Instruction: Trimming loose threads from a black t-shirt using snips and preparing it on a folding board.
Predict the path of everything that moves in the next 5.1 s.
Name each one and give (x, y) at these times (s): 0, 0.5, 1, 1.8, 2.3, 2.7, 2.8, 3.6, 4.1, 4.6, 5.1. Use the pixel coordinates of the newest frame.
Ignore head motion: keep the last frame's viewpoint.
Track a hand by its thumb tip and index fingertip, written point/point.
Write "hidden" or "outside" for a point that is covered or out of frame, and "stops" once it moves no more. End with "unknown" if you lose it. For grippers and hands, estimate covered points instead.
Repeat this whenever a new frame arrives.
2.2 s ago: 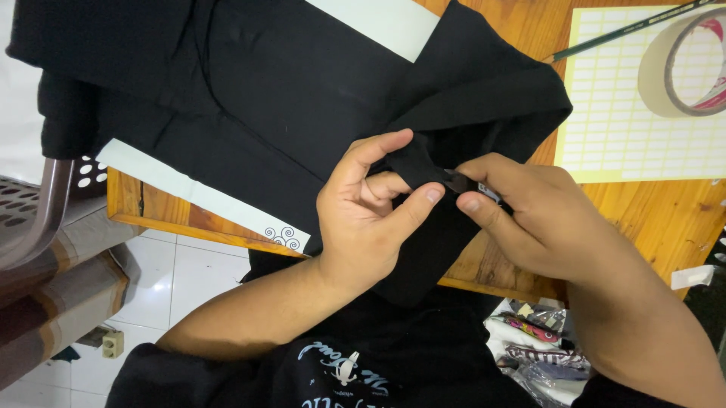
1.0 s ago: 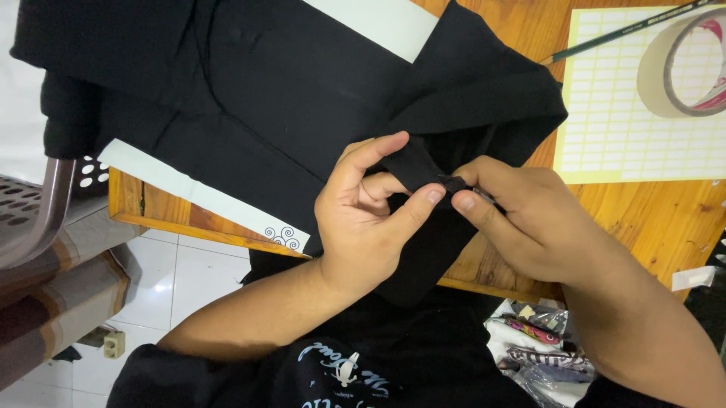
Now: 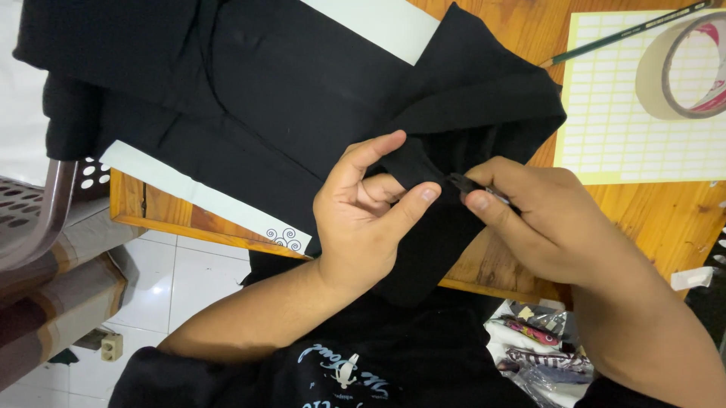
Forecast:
metal thread snips: (480, 190) (502, 197) (505, 177) (478, 196) (476, 197) (476, 198) (475, 197) (474, 198) (472, 197) (471, 197) (476, 201)
right hand: (475, 199)/(468, 202) (494, 202)/(493, 183) (499, 181)/(488, 172) (472, 207)/(469, 212) (468, 210)/(468, 208) (466, 211)/(467, 209) (467, 209)/(468, 211) (462, 204)/(465, 223) (462, 205)/(477, 226) (460, 205)/(477, 225) (468, 207)/(471, 223)

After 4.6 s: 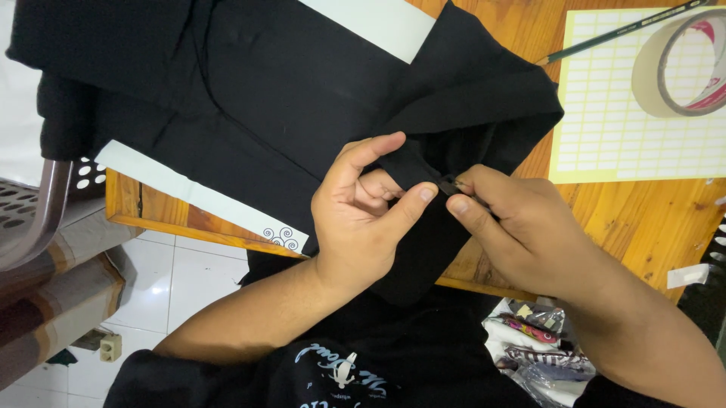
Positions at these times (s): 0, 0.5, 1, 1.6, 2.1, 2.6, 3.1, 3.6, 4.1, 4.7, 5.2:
right hand: (457, 203)/(474, 223) (465, 205)/(468, 220) (460, 205)/(464, 220) (464, 208)/(468, 226) (463, 205)/(464, 217) (464, 204)/(463, 213) (464, 203)/(466, 213) (464, 205)/(472, 215) (463, 203)/(477, 219) (462, 201)/(467, 219) (461, 208)/(466, 220)

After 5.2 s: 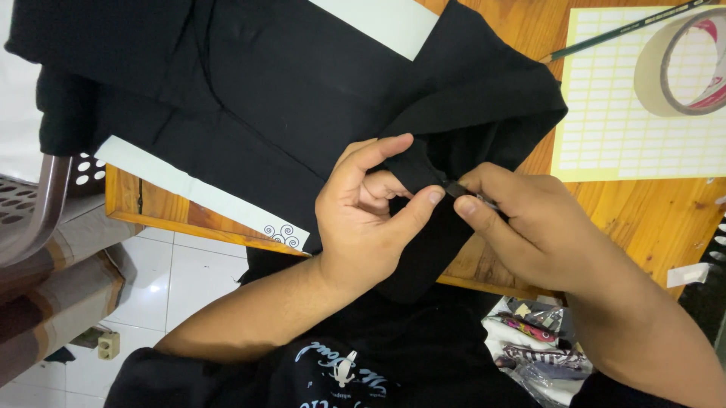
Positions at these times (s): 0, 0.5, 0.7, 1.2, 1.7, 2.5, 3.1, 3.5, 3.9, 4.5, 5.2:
left hand: (436, 191)/(406, 138) (441, 190)/(412, 145) (441, 190)/(412, 145) (440, 190)/(412, 150) (428, 186)/(404, 145) (431, 189)/(407, 145) (432, 189)/(406, 145) (434, 189)/(410, 148) (434, 189)/(413, 155) stops
right hand: (463, 205)/(467, 217) (463, 204)/(473, 214) (463, 203)/(481, 217) (464, 203)/(465, 210) (463, 202)/(464, 209) (461, 204)/(461, 200) (461, 202)/(462, 206) stops

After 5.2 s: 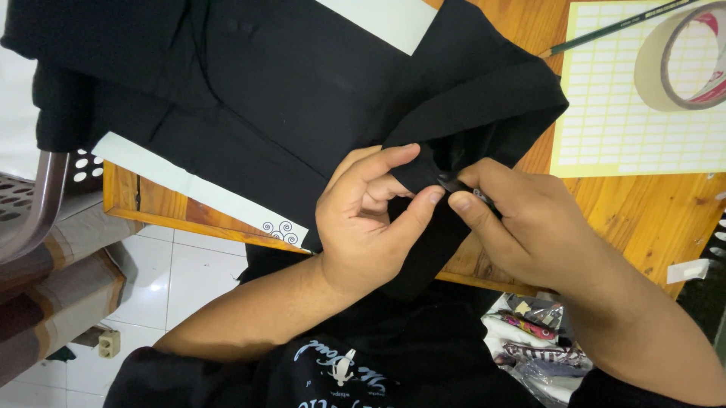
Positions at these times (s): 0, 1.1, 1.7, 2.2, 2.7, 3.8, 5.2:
metal thread snips: (468, 190) (468, 189) (470, 190) (470, 190) (469, 191) (469, 193) (487, 159)
left hand: (435, 188)/(414, 153) (439, 190)/(419, 155) (442, 192)/(423, 158) (440, 192)/(421, 157) (442, 192)/(420, 157) (442, 197)/(423, 163) (402, 185)/(397, 141)
right hand: (461, 201)/(465, 202) (463, 202)/(469, 203) (462, 202)/(465, 202) (463, 202)/(466, 205) (460, 202)/(469, 205) (462, 204)/(470, 207) (452, 165)/(451, 142)

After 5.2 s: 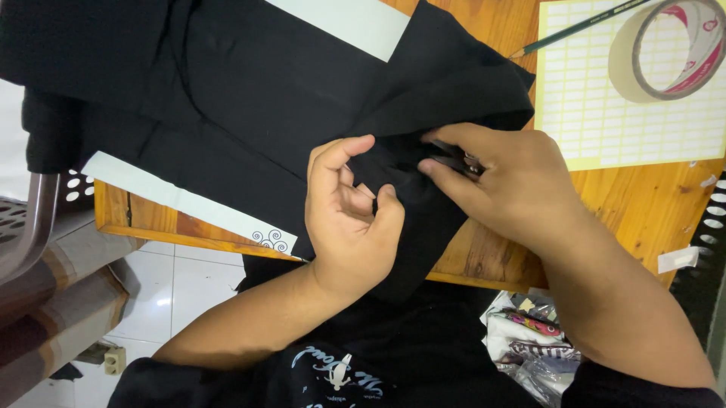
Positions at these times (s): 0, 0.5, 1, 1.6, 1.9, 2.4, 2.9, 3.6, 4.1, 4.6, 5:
black t-shirt: (298, 119) (299, 118) (301, 117) (313, 114) (320, 114) (328, 113) (335, 114) (330, 112) (329, 113) (322, 113) (322, 112)
metal thread snips: (465, 159) (490, 150) (492, 162) (494, 177) (497, 178) (494, 175) (504, 169) (512, 171) (510, 169) (469, 192) (454, 192)
left hand: (381, 189)/(371, 146) (397, 193)/(368, 134) (418, 192)/(376, 134) (421, 191)/(381, 135) (423, 192)/(384, 139) (433, 197)/(415, 159) (437, 196)/(423, 163) (423, 189)/(405, 158) (421, 190)/(399, 155) (414, 189)/(387, 151) (411, 192)/(373, 150)
right hand: (431, 166)/(430, 144) (451, 157)/(450, 152) (660, 85)/(687, 90) (438, 199)/(439, 173) (443, 188)/(444, 182) (438, 194)/(437, 172) (461, 163)/(453, 167) (453, 191)/(450, 164) (461, 174)/(463, 175) (459, 207)/(450, 187) (442, 210)/(449, 194)

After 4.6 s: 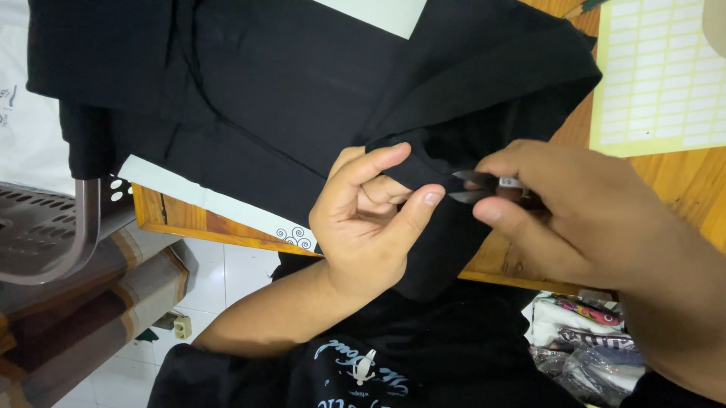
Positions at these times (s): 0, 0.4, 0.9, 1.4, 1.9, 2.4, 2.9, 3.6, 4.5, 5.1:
metal thread snips: (501, 188) (486, 185) (481, 183) (477, 184) (475, 185) stops
left hand: (435, 188)/(401, 148) (430, 193)/(384, 148) (429, 194)/(380, 150) (427, 194)/(378, 150) (427, 194)/(375, 150) (424, 192)/(366, 148) (423, 190)/(364, 146) (421, 186)/(361, 146) (417, 186)/(355, 144) (414, 185)/(352, 139)
right hand: (489, 207)/(479, 183) (471, 207)/(481, 187) (468, 205)/(477, 179) (464, 205)/(474, 188) (461, 206)/(469, 186) (462, 202)/(468, 180) (459, 203)/(463, 181) (460, 202)/(466, 182) stops

